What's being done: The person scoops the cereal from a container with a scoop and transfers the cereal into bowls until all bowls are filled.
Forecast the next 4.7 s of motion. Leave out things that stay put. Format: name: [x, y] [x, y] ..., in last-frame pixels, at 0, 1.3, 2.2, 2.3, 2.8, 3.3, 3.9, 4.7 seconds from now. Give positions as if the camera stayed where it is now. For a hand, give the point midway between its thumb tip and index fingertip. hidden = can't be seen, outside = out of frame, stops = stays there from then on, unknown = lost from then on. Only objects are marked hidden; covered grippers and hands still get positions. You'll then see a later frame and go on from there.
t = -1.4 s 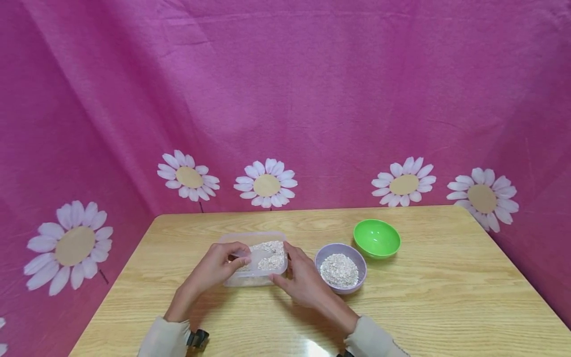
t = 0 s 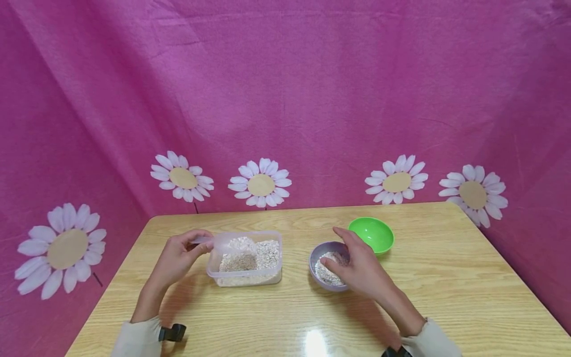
translucent plastic scoop: [227, 244] [305, 239] [318, 250] [316, 248] [311, 238] [308, 239] [272, 236] [229, 245]
left hand: [221, 239] [296, 233] [312, 241] [313, 239] [308, 231] [301, 235] [264, 232] [223, 241]
right hand: [330, 241] [344, 255] [343, 259] [343, 258] [342, 258] [342, 258] [340, 246] [298, 247]

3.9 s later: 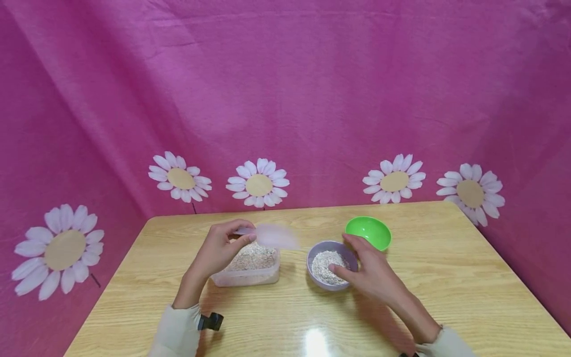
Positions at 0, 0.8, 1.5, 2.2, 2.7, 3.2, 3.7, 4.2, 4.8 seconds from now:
translucent plastic scoop: [269, 236] [226, 245] [220, 246] [237, 251] [249, 255] [248, 255] [245, 253] [235, 243] [234, 237]
left hand: [262, 232] [220, 241] [218, 241] [233, 246] [243, 248] [242, 248] [239, 246] [228, 240] [224, 234]
right hand: [337, 246] [295, 247] [276, 253] [275, 250] [273, 250] [274, 250] [275, 250] [281, 241] [297, 238]

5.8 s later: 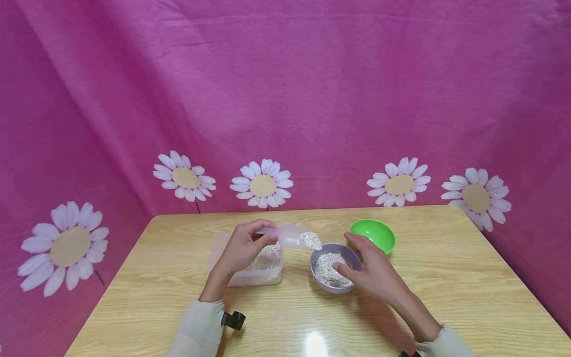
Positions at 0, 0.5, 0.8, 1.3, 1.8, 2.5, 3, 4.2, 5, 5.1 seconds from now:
translucent plastic scoop: [293, 237] [309, 248] [316, 255] [314, 243] [305, 238] [261, 238] [237, 242] [231, 245] [253, 247] [254, 247]
left hand: [282, 231] [300, 242] [308, 246] [310, 236] [295, 232] [253, 235] [230, 239] [230, 240] [249, 243] [249, 242]
right hand: [341, 245] [344, 260] [343, 260] [343, 261] [344, 259] [329, 252] [303, 251] [277, 251] stops

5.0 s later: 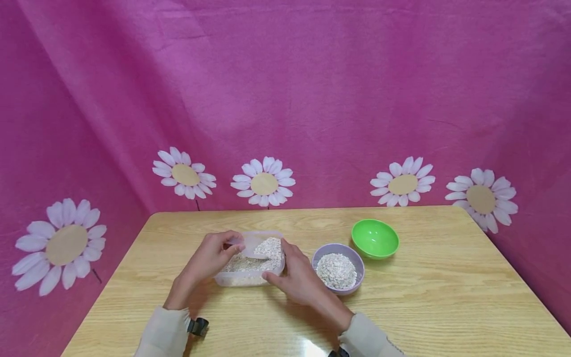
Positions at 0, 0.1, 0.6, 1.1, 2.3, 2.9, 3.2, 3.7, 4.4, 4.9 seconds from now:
translucent plastic scoop: [254, 247] [255, 247] [245, 244] [231, 237] [313, 226] [341, 225] [348, 229] [355, 223] [325, 218] [275, 226]
left hand: [249, 243] [250, 242] [238, 239] [224, 233] [304, 221] [333, 218] [342, 220] [350, 215] [316, 213] [266, 221]
right hand: [277, 251] [277, 250] [288, 244] [317, 237] [391, 235] [386, 238] [385, 240] [385, 239] [388, 235] [363, 235]

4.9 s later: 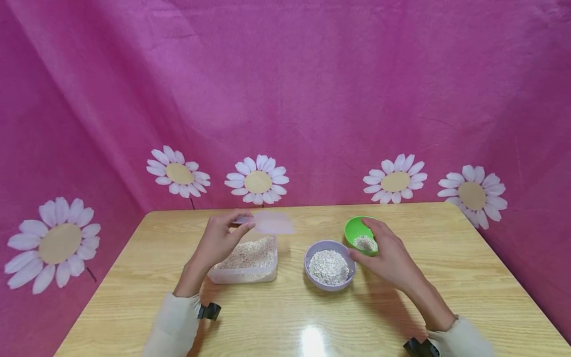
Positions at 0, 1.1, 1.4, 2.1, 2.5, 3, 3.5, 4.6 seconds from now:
translucent plastic scoop: [268, 224] [220, 237] [216, 239] [229, 241] [246, 245] [251, 244] [248, 243] [231, 235]
left hand: [259, 219] [213, 235] [213, 235] [229, 238] [240, 239] [248, 244] [244, 241] [224, 231]
right hand: [355, 232] [283, 247] [274, 249] [272, 249] [271, 249] [272, 248] [272, 247] [286, 237]

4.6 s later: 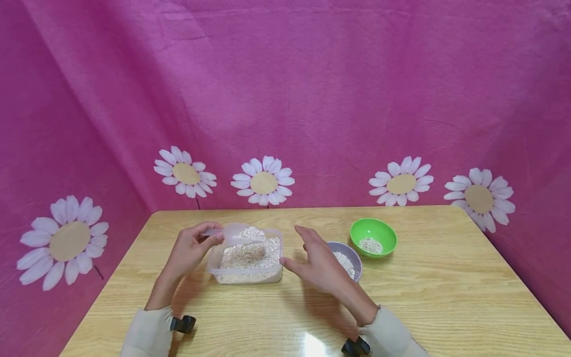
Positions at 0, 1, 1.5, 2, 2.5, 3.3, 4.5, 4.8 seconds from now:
translucent plastic scoop: [236, 235] [277, 225] [309, 221] [334, 222] [346, 228] [350, 219] [274, 224] [257, 227]
left hand: [230, 231] [266, 221] [298, 217] [326, 216] [340, 221] [344, 211] [266, 221] [250, 225]
right hand: [292, 238] [343, 234] [371, 230] [382, 235] [381, 238] [381, 238] [350, 237] [331, 239]

